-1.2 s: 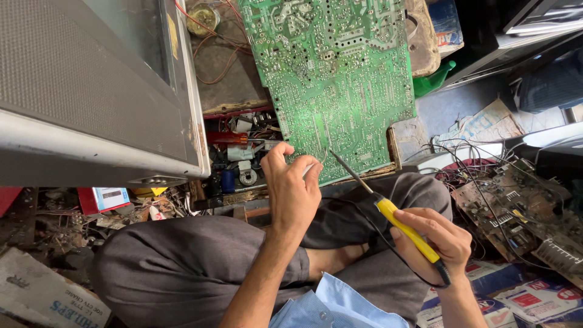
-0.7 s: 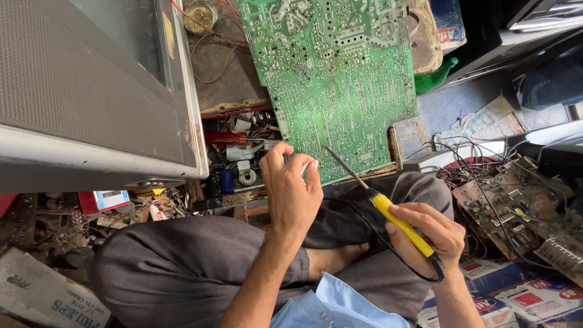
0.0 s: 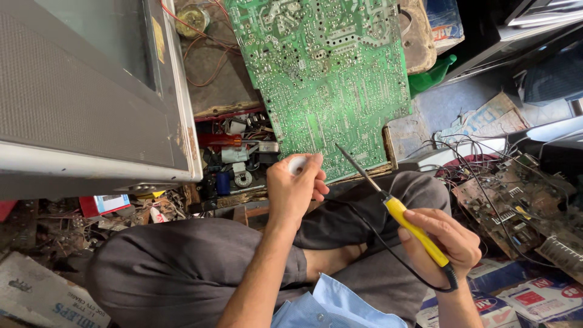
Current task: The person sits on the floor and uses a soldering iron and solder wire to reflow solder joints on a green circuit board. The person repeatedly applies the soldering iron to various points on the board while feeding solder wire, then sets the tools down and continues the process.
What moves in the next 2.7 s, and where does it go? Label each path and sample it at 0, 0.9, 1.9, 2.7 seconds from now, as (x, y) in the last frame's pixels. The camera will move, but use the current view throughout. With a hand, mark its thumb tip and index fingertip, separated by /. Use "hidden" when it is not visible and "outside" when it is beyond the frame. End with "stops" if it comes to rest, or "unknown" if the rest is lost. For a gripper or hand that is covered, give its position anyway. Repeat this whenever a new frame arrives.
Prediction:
yellow-handled soldering iron: (395, 209) (376, 204) stops
small white solder wire spool: (297, 165) (290, 165) (291, 166) (305, 179)
left hand: (318, 155)/(321, 162) (306, 155)/(311, 161) (307, 156)/(309, 161) (319, 169)/(317, 171)
right hand: (405, 225)/(412, 209) (384, 219)/(388, 205) (382, 217)/(383, 201) (386, 213)/(390, 199)

